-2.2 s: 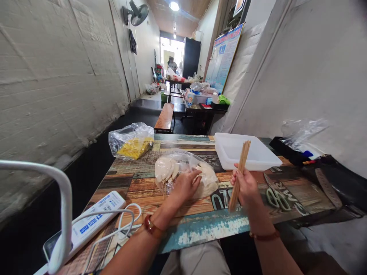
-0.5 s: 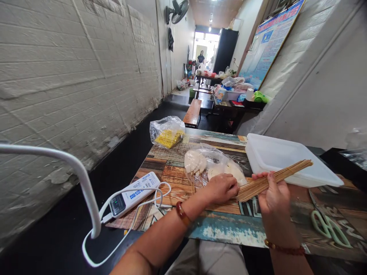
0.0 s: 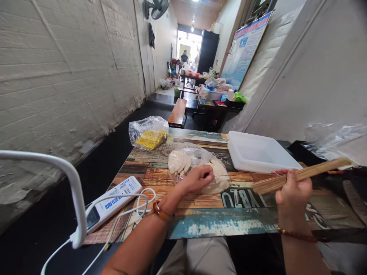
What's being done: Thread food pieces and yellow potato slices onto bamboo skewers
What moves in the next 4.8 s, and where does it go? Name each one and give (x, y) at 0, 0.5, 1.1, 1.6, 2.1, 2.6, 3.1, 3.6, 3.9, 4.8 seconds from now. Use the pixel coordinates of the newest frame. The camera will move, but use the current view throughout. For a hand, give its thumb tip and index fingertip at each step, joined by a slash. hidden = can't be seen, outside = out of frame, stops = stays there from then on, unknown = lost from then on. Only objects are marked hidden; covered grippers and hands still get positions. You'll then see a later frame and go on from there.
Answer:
bundle of bamboo skewers: (299, 174) (275, 182) (254, 189) stops
single bamboo skewer: (222, 176) (216, 169) (216, 182) (227, 197) (228, 198) (228, 198) (228, 198) (226, 202) (224, 201) (219, 202)
pale slit food slice: hidden (203, 178) (203, 178) (203, 178) (204, 170) (207, 164) (213, 168) (213, 173) stops
left hand: (212, 176)/(208, 182) (202, 158)/(199, 163) (207, 164)/(203, 168) (208, 171)/(205, 170) (201, 176)/(201, 178) (204, 165)/(204, 169) (211, 167)/(210, 166) (213, 169)/(211, 167) (212, 167)/(211, 164) (212, 166)/(209, 162)

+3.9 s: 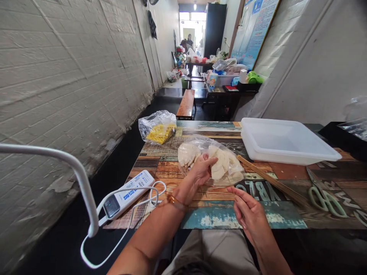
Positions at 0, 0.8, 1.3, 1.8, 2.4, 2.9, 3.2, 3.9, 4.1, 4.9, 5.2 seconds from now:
single bamboo skewer: (236, 194) (231, 195) (231, 194) (232, 193) (229, 188) (233, 192) (237, 193) (235, 188) stops
pale slit food slice: (218, 167) (217, 165) (220, 163) (225, 162) (228, 161) (227, 161) (231, 164) (227, 168) stops
left hand: (220, 159)/(220, 156) (221, 158)/(217, 154) (222, 158)/(218, 154) (225, 159)/(220, 153) (227, 159)/(223, 154) (223, 160)/(219, 156) (227, 163)/(225, 163) (228, 167)/(227, 162) (229, 167)/(227, 161) (229, 167)/(227, 160) (226, 162)/(226, 161)
right hand: (233, 195)/(226, 188) (229, 201)/(225, 188) (229, 200)/(225, 188) (230, 197)/(225, 185) (228, 192)/(223, 182) (233, 194)/(227, 183) (237, 199)/(231, 187) (237, 197)/(233, 187) (236, 196)/(232, 185) (235, 187)/(232, 191) (234, 189)/(231, 191)

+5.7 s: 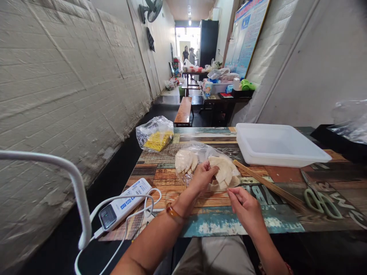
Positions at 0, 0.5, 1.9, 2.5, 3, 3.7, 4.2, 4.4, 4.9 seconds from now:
left hand: (221, 168)/(221, 166) (221, 168)/(221, 165) (223, 173)/(223, 167) (224, 168)/(223, 167) (221, 166)/(219, 171) (222, 167)/(222, 170) (199, 157)/(200, 157) (188, 155)/(191, 158) (184, 153)/(187, 152)
right hand: (229, 191)/(228, 195) (227, 188)/(226, 193) (231, 192)/(226, 192) (231, 190)/(228, 194) (233, 198)/(229, 197) (232, 197)/(229, 196) stops

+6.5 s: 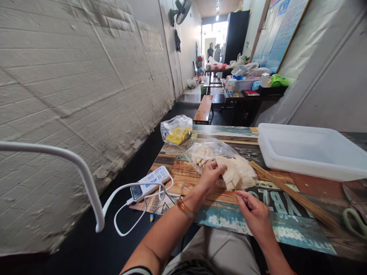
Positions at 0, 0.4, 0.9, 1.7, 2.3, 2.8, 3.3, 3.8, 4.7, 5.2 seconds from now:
single bamboo skewer: (239, 195) (240, 193) (241, 193) (243, 194) (242, 193) (240, 196) (242, 205) (244, 206) stops
pale slit food slice: (229, 173) (229, 173) (231, 173) (231, 173) (231, 173) (228, 175) (228, 182) (231, 183) stops
skewer with pale food slice: (199, 155) (199, 155) (199, 155) (204, 161) stops
left hand: (230, 167)/(229, 164) (230, 169)/(230, 166) (200, 168)/(197, 173) (203, 181)/(198, 185) (208, 183)/(201, 187) (202, 184)/(199, 183) (222, 173)/(222, 175) (224, 173)/(225, 173) stops
right hand: (238, 197)/(235, 194) (238, 198)/(236, 191) (239, 197)/(238, 190) (242, 197)/(239, 189) (241, 198)/(238, 189) (239, 199)/(235, 191) (242, 209)/(236, 200) (245, 212)/(237, 202) (248, 214)/(240, 205) (247, 212)/(240, 203)

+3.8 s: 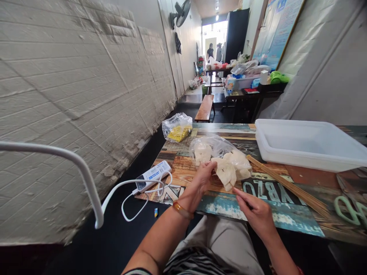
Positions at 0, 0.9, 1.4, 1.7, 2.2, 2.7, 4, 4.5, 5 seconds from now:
single bamboo skewer: (237, 193) (239, 195) (238, 194) (237, 195) (235, 193) (232, 192) (225, 203) stops
pale slit food slice: (225, 173) (227, 174) (227, 175) (227, 175) (226, 173) (224, 172) (218, 171) stops
left hand: (219, 164)/(220, 165) (220, 165)/(218, 162) (221, 165)/(219, 163) (220, 165)/(219, 163) (220, 165)/(218, 162) (217, 161)/(216, 160) stops
right hand: (238, 198)/(232, 190) (241, 200)/(234, 192) (240, 199)/(235, 192) (239, 196)/(235, 195) (235, 193)/(232, 194) (231, 191)/(228, 192) (225, 206)/(222, 211) (224, 206)/(222, 210) (225, 206)/(223, 214)

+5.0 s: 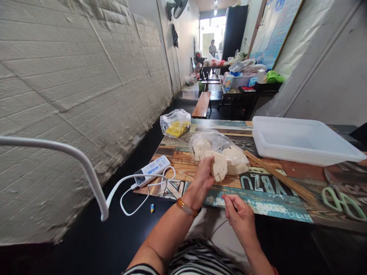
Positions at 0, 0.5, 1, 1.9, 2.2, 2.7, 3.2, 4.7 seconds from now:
single bamboo skewer: (225, 197) (226, 197) (227, 198) (225, 193) (232, 191) (233, 184) (217, 168) (215, 159)
pale slit food slice: (218, 166) (218, 166) (218, 167) (220, 166) (223, 163) (222, 160) (212, 151) (214, 141)
left hand: (216, 157)/(216, 157) (213, 155)/(215, 156) (215, 157)/(216, 157) (216, 156)/(218, 157) (211, 151)/(213, 153) (204, 131)/(205, 130) (199, 134)/(200, 130) (189, 135)/(190, 133)
right hand: (225, 198)/(223, 206) (227, 199)/(224, 205) (227, 199)/(224, 203) (226, 193)/(222, 196) (234, 193)/(229, 192) (233, 185)/(228, 185) (217, 168)/(213, 172) (214, 161)/(211, 158)

